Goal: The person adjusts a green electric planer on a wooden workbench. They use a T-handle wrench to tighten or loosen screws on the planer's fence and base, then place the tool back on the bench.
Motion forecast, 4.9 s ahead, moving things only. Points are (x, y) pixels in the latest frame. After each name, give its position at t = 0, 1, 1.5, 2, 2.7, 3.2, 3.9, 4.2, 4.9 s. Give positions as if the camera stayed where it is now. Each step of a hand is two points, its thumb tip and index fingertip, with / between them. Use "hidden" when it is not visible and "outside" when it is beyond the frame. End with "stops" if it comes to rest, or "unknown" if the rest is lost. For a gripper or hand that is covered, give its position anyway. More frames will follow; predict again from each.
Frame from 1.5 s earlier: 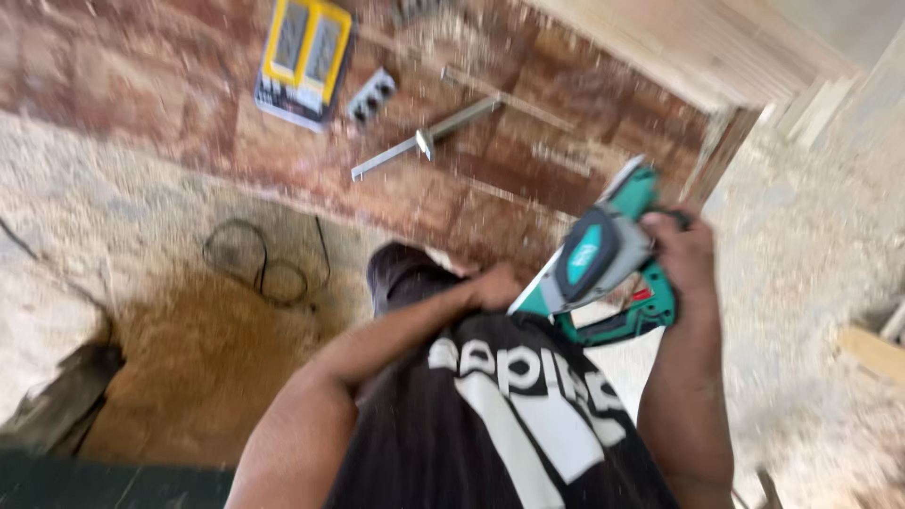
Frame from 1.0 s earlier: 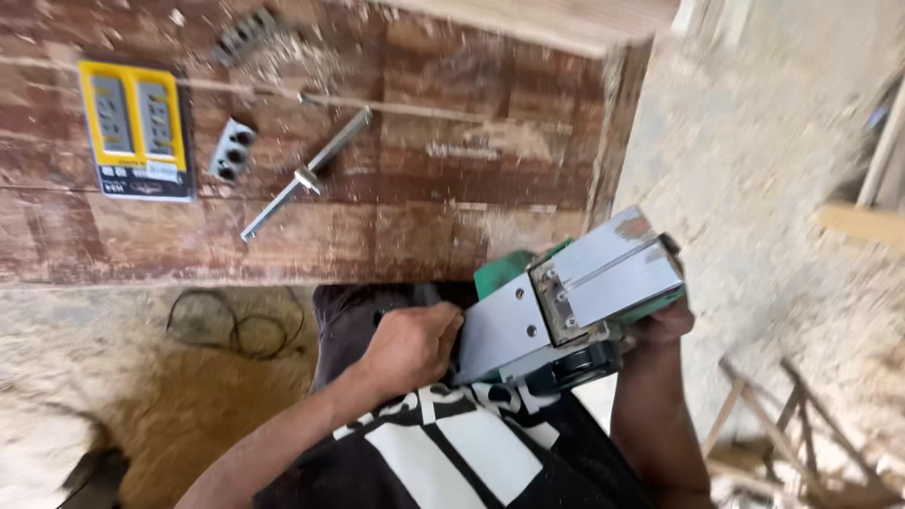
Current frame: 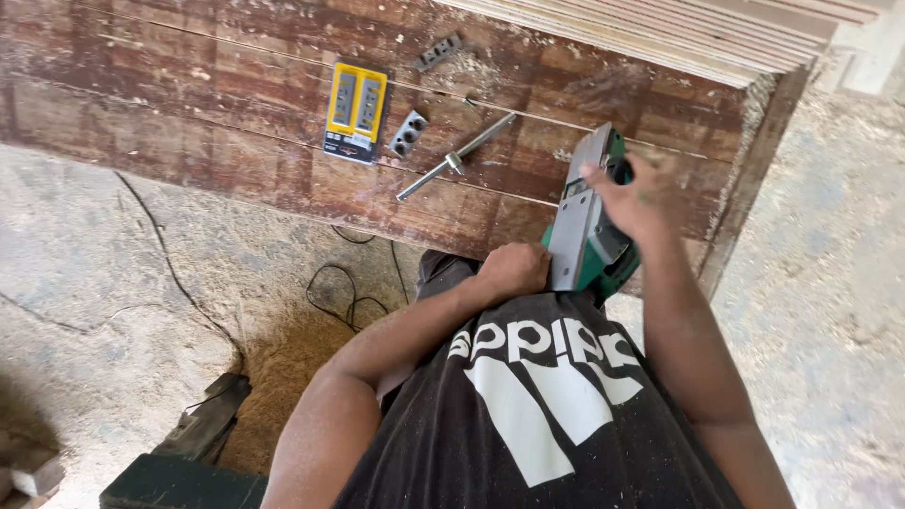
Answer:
green electric planer: (587, 215) (620, 228) (624, 226) (626, 224) stops
three-hole metal blade clamp plate: (409, 133) (391, 138) (625, 187) stops
left hand: (548, 257)/(539, 265) (388, 123)/(384, 122) (599, 179)/(601, 182) (615, 181)/(613, 184) (584, 176)/(588, 175) (585, 185)/(599, 182) (603, 202)/(605, 194) stops
right hand: (599, 164)/(633, 154) (671, 199)/(673, 193) (674, 195)/(690, 188) (653, 196)/(660, 191) (647, 194)/(665, 196) (635, 204)/(641, 203) (660, 208)/(669, 205) (657, 206)/(665, 203) (643, 205)/(642, 202)

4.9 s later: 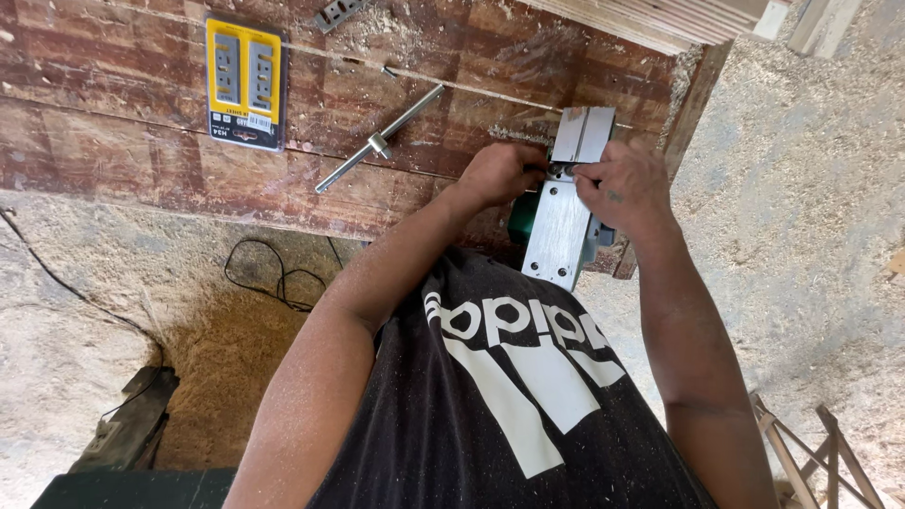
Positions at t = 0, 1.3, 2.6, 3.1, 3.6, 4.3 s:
right hand: (579, 181)/(577, 176) (581, 181)/(578, 177) (627, 152)/(627, 142) (595, 168)/(595, 167) (598, 167)/(596, 172) (594, 174)/(589, 168)

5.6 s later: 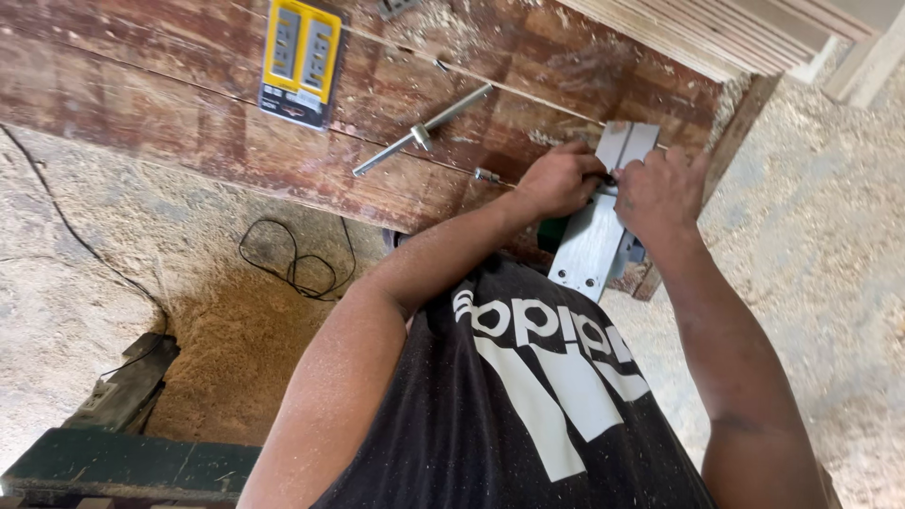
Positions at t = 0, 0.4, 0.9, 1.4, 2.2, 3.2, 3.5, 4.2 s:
green electric planer: (601, 212) (600, 212) (600, 211) (597, 212) (593, 210) (579, 205) (584, 207) (575, 198)
left hand: (598, 181)/(604, 171) (599, 178)/(600, 171) (596, 174)/(588, 168) (623, 173)/(618, 168) (624, 184)/(638, 174) (606, 162)/(608, 154) (611, 159)/(615, 152) (594, 159)/(580, 150)
right hand: (622, 180)/(640, 179) (628, 182)/(641, 170) (620, 182)/(634, 179) (624, 183)/(636, 175) (631, 188)/(653, 166) (626, 142)/(634, 124) (630, 141)/(638, 123) (618, 145)/(627, 123)

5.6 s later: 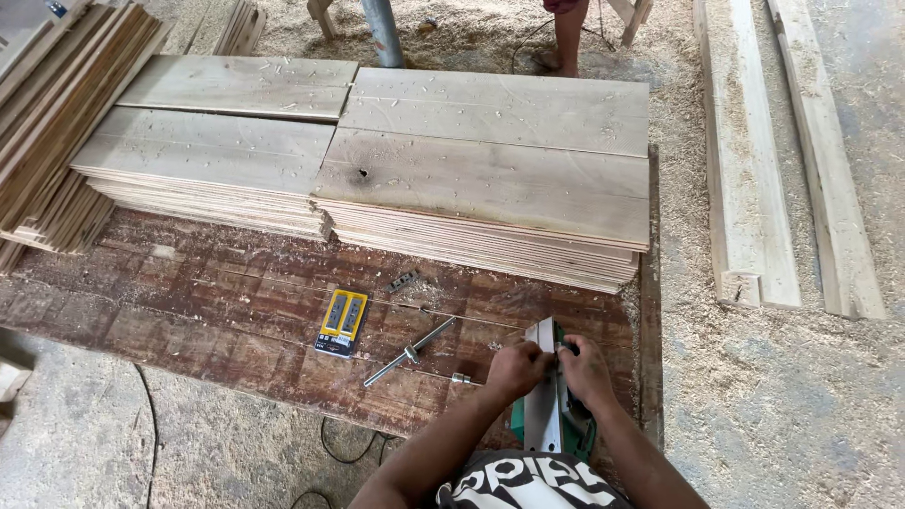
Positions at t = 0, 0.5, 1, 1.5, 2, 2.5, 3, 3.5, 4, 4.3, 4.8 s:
green electric planer: (547, 392) (560, 386) (570, 383) (567, 382) (565, 381) (561, 392) stops
left hand: (549, 358)/(540, 359) (565, 355)/(570, 349) (569, 353)/(569, 343) (568, 351)/(557, 349) (570, 356)/(571, 347) (568, 357)/(570, 349) (563, 359)/(558, 359) stops
right hand: (558, 340)/(566, 331) (566, 336)/(571, 325) (581, 344)/(588, 332) (579, 343)/(585, 331) (583, 344)/(586, 330) (579, 349)/(582, 332) (579, 355)/(577, 336) (580, 355)/(578, 336) (580, 359)/(576, 338) stops

